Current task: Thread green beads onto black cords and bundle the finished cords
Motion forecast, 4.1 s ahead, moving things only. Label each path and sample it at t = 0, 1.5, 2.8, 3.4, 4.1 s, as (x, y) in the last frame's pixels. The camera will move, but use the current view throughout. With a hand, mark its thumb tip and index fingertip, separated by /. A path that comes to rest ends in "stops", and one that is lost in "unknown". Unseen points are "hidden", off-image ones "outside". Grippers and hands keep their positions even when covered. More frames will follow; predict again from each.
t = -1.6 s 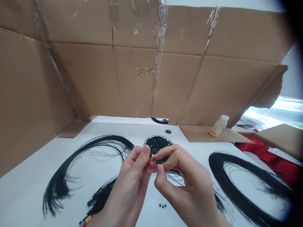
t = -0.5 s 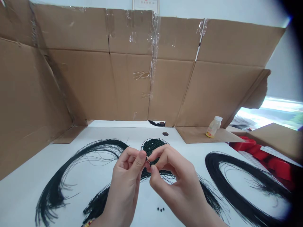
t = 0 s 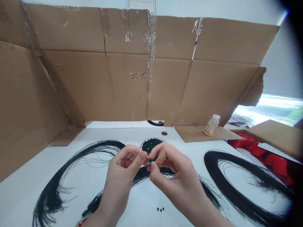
thin black cord: (150, 161) (157, 163) (200, 147) (158, 153) (157, 155)
small green bead: (158, 209) (158, 209) hidden (150, 150) (147, 153)
left hand: (150, 149)/(144, 158) (155, 159)/(152, 169) unknown
right hand: (152, 167)/(161, 172) (162, 163)/(166, 167) (185, 149)/(193, 154) (161, 151)/(165, 158) (158, 162)/(165, 169)

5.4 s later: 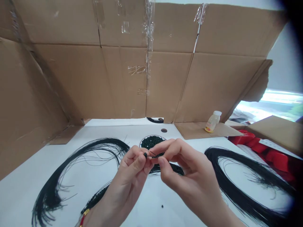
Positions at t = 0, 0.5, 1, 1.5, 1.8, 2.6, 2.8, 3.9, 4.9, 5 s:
thin black cord: (156, 156) (153, 158) (151, 161) (149, 155) (150, 157) (149, 156) (149, 158) (148, 160) stops
left hand: (146, 152)/(142, 161) (146, 152)/(141, 160) (148, 153)/(142, 160) (147, 154)/(141, 156) (139, 150)/(141, 158) (142, 144)/(144, 155) (143, 144)/(143, 157) (143, 145)/(143, 162) stops
right hand: (157, 162)/(166, 171) (156, 163)/(164, 172) (156, 167)/(165, 175) (153, 156)/(157, 165) (153, 158)/(161, 167) (154, 163)/(162, 172) (155, 165)/(162, 174) (155, 167)/(159, 177) stops

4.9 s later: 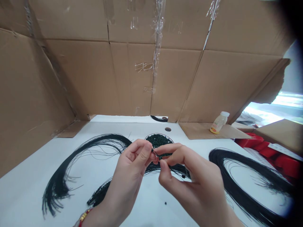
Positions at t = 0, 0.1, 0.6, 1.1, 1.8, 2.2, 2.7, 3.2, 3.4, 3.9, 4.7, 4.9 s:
thin black cord: (157, 156) (157, 156) (157, 155) (158, 155) (175, 154) (187, 151) (203, 143) (177, 148) (163, 147) (169, 153) (175, 157) (175, 157)
small green bead: (166, 203) (166, 203) (166, 203) (166, 203) (166, 203) (166, 203) (163, 180) (160, 150) (155, 145) (156, 148) (159, 150) (159, 150)
left hand: (153, 139)/(152, 155) (154, 139)/(153, 155) (154, 140)/(153, 156) (154, 141)/(156, 153) (161, 151)/(164, 154) (170, 160)/(169, 154) (165, 202)/(166, 210) (161, 146)/(160, 151) (156, 142)/(154, 145) (156, 144)/(155, 147) (160, 149)/(156, 148) (160, 149)/(156, 148)
right hand: (165, 163)/(171, 173) (165, 163)/(170, 172) (165, 161)/(171, 172) (164, 161)/(170, 170) (165, 153)/(167, 158) (174, 154)/(176, 156) (186, 140)/(190, 146) (170, 140)/(173, 147) (163, 146)/(166, 153) (162, 151)/(163, 156) (165, 154)/(166, 158) (165, 156)/(167, 160)

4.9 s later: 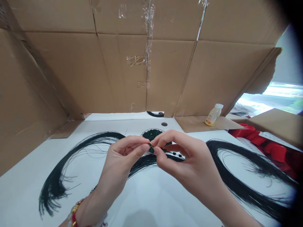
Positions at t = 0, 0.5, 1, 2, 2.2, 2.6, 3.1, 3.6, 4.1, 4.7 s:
thin black cord: (167, 151) (168, 152) (168, 151) (162, 148) (162, 145) (155, 141) (157, 140) (167, 147) (160, 158) (155, 162)
left hand: (151, 143)/(148, 143) (152, 144)/(150, 144) (151, 147)/(150, 147) (151, 144)/(153, 151) (142, 136)/(141, 144) (141, 138)/(141, 146) (146, 140)/(147, 146) (148, 148)/(150, 142) (152, 166)/(157, 170) (153, 172)/(149, 169)
right hand: (157, 150)/(158, 154) (159, 154)/(158, 155) (157, 153)/(157, 155) (153, 148)/(158, 152) (163, 133)/(162, 145) (158, 142)/(165, 146) (159, 144)/(167, 146) (163, 145)/(171, 148) (161, 158)/(171, 156) (155, 162)/(163, 162)

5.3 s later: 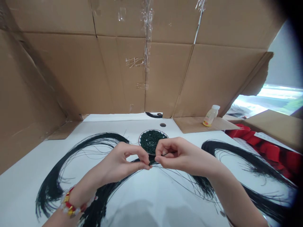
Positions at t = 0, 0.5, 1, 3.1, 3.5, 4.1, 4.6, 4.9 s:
thin black cord: (153, 163) (158, 155) (152, 171) hidden hidden hidden (51, 190) (54, 187)
left hand: (150, 165)/(149, 168) (93, 156)/(92, 159) (86, 187)/(87, 194) unknown

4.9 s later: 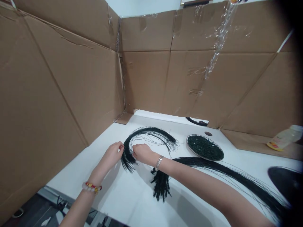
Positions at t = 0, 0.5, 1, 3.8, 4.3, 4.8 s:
thin black cord: (129, 151) (128, 144) hidden hidden hidden hidden
thin black cord: hidden hidden hidden (252, 197) (247, 194) (268, 186)
left hand: (126, 147)/(125, 146) (125, 140)/(123, 137) (123, 137)/(122, 133) (243, 193)/(255, 204) unknown
right hand: (132, 156)/(133, 151) (126, 152)/(127, 147) (123, 150)/(124, 146) (257, 200)/(259, 204) outside outside

